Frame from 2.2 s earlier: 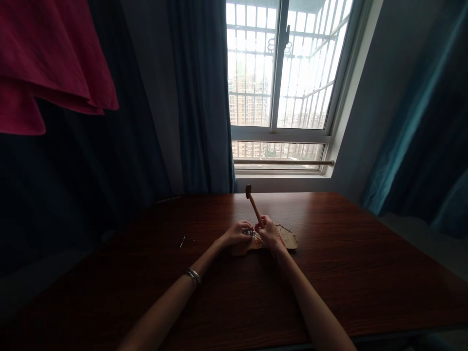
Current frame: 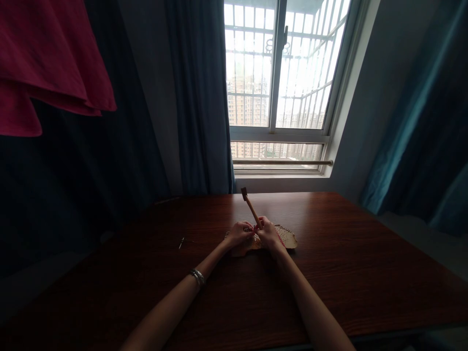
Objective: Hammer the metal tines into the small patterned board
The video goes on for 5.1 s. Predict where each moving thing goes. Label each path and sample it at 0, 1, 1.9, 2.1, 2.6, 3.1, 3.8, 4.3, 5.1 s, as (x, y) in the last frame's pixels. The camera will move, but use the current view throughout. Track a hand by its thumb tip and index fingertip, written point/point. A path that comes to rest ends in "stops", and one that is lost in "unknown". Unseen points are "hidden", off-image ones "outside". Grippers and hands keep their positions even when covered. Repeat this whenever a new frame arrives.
small wooden-handled hammer: (253, 211) (260, 211) (265, 225) stops
right hand: (256, 229)/(256, 223) (261, 221)/(261, 226) (273, 242)/(274, 247) (273, 240)/(274, 248) (272, 242)/(273, 250) (274, 242)/(271, 247) stops

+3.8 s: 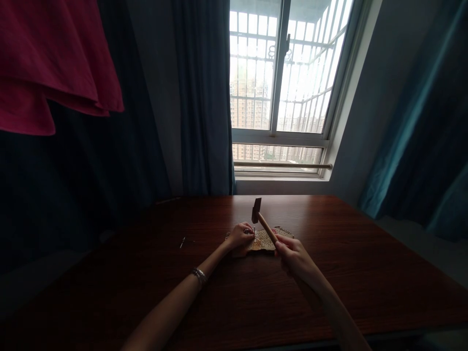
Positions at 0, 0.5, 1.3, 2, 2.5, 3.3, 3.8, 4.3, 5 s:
right hand: (275, 242)/(270, 243) (274, 241)/(270, 244) (275, 244)/(270, 246) (274, 244)/(275, 252) (278, 243)/(271, 242) (277, 243)/(272, 245) (274, 242)/(267, 239) stops

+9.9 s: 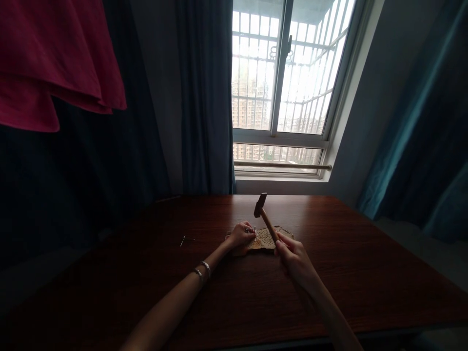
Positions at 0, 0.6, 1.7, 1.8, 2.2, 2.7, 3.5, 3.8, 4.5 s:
small wooden-handled hammer: (268, 222) (265, 230) (264, 231) (265, 225) (266, 224) (264, 231) (264, 231) (264, 230) (265, 227)

